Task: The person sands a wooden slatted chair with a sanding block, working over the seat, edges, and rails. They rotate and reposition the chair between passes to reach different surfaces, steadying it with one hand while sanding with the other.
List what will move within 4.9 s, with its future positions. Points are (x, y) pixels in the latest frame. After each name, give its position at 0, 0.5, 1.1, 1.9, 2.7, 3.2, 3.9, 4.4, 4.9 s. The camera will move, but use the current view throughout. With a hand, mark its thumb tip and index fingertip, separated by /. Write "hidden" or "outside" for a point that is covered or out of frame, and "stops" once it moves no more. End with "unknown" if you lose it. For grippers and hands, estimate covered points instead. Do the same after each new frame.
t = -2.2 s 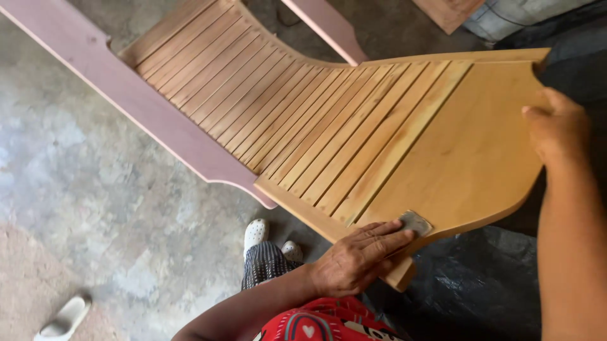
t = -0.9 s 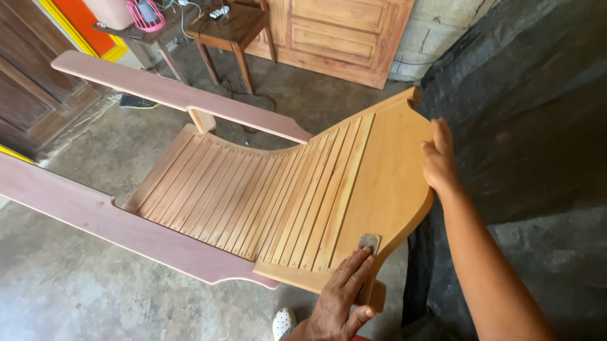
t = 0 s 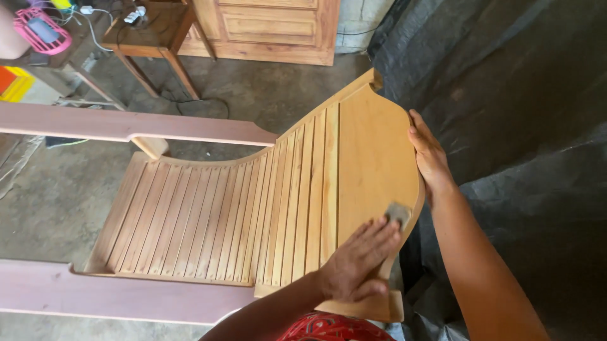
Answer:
small gray sanding pad: (397, 215) (400, 130) (364, 203) (351, 137) (349, 180) (345, 106) (377, 180) (358, 115) (364, 203)
left hand: (389, 285)/(396, 230) (399, 187)/(402, 141) (358, 248)/(363, 219) (345, 151)/(350, 137) (358, 217)/(353, 182) (362, 116)/(355, 101) (377, 229)/(389, 184) (384, 142)/(369, 112) (360, 254)/(375, 210)
right hand: (410, 127)/(411, 113) (440, 154)/(414, 156) (421, 159)/(413, 155) (421, 158)/(417, 156) (423, 158)/(419, 157) (420, 160)/(419, 158) (426, 165)/(420, 162) (416, 162)/(412, 159) (423, 158)/(420, 157)

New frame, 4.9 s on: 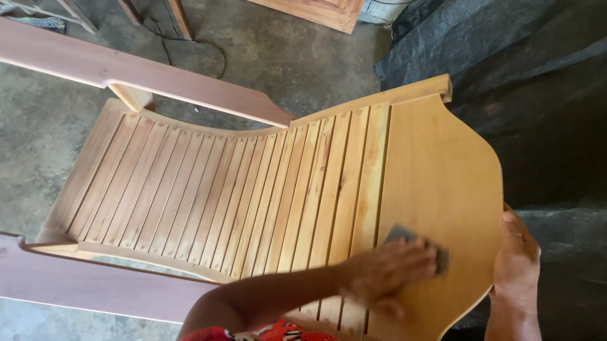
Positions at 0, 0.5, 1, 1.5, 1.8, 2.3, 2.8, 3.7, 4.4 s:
small gray sanding pad: (417, 248) (403, 100) (375, 223) (381, 146) (379, 133) (441, 231) (451, 239) (438, 294) (421, 298)
left hand: (406, 315)/(431, 261) (430, 129)/(417, 95) (390, 284)/(385, 225) (402, 183)/(390, 142) (413, 164)/(390, 126) (438, 292)/(456, 241) (445, 292)/(464, 253) outside/(448, 298) outside/(425, 290)
right hand: (514, 215)/(498, 203) (500, 211)/(481, 197) (496, 215)/(481, 201) (501, 217)/(488, 206) (497, 213)/(482, 201) (497, 212)/(481, 203) (509, 210)/(473, 200) (484, 188)/(460, 174) (452, 158)/(476, 132)

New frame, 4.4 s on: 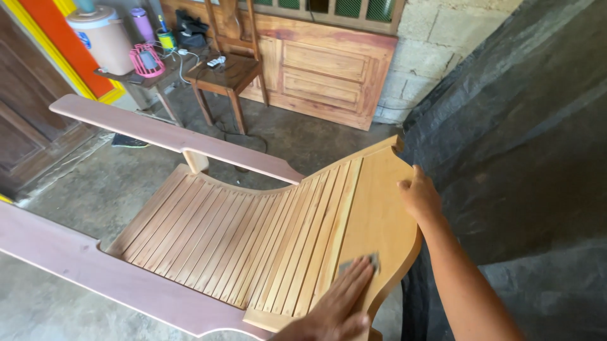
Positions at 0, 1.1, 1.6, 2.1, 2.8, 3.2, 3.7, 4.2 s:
small gray sanding pad: (358, 265) (329, 277) (340, 241) (341, 191) (340, 190) (353, 155) (366, 149) (339, 176)
left hand: (367, 315)/(366, 266) (333, 306)/(339, 278) (345, 281)/(347, 244) (349, 216)/(351, 191) (348, 214)/(348, 189) (368, 171)/(363, 152) (374, 173)/(374, 150) (357, 201)/(346, 174)
right hand: (399, 182)/(417, 165) (407, 181)/(429, 175) (409, 180)/(428, 178) (402, 181)/(423, 171) stops

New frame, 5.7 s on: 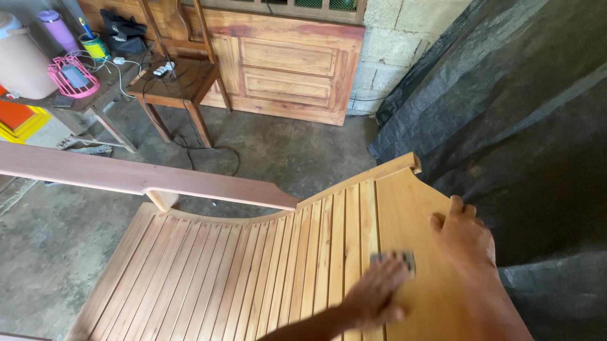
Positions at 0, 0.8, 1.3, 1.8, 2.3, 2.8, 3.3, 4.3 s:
small gray sanding pad: (393, 261) (387, 307) (391, 266) (397, 301) outside outside outside outside
left hand: (401, 310)/(403, 269) outside/(398, 309) (415, 307)/(399, 265) outside/(410, 305) outside outside outside outside
right hand: (432, 217)/(458, 202) (433, 214)/(457, 198) (436, 216)/(459, 203) (437, 244)/(453, 209) (443, 239)/(451, 213) (446, 243)/(454, 214) (448, 237)/(456, 212) (446, 216)/(451, 194)

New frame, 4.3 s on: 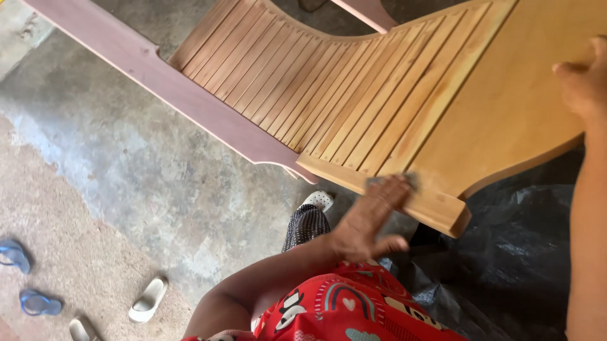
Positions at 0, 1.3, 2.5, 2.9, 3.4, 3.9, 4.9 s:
small gray sanding pad: (392, 183) (383, 166) (458, 35) (393, 134) (465, 18) (408, 98) (387, 90)
left hand: (404, 244)/(403, 184) (386, 208)/(395, 164) (473, 61)/(469, 36) (391, 156)/(405, 132) (483, 42)/(477, 20) (408, 129)/(418, 103) (397, 114)/(393, 92)
right hand: (557, 67)/(588, 41) (547, 75)/(602, 42) (565, 32)/(597, 47) (561, 37)/(604, 42) (561, 38)/(600, 46) (563, 56)/outside (573, 57)/outside

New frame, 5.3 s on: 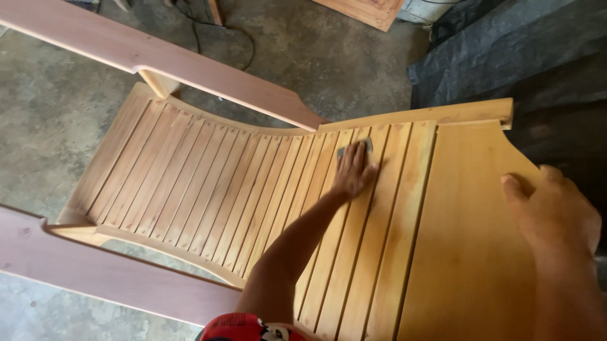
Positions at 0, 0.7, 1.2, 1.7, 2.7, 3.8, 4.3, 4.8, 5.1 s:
small gray sanding pad: (355, 152) (333, 270) (393, 166) (458, 249) (408, 210) (389, 206) (342, 251) (346, 229) (348, 279)
left hand: (376, 167)/(361, 143) (339, 323)/(341, 268) (419, 205)/(400, 163) (438, 303)/(469, 260) (420, 255)/(415, 206) (410, 252)/(395, 203) (348, 279)/(349, 247) (370, 272)/(352, 223) (351, 296)/(357, 278)
right hand: (507, 178)/(551, 168) (507, 175)/(550, 166) (502, 174)/(544, 166) (508, 174)/(543, 167) (501, 174)/(533, 168) (495, 172)/(528, 160) (495, 174)/(530, 158) (492, 174)/(524, 160) (490, 176)/(525, 158)

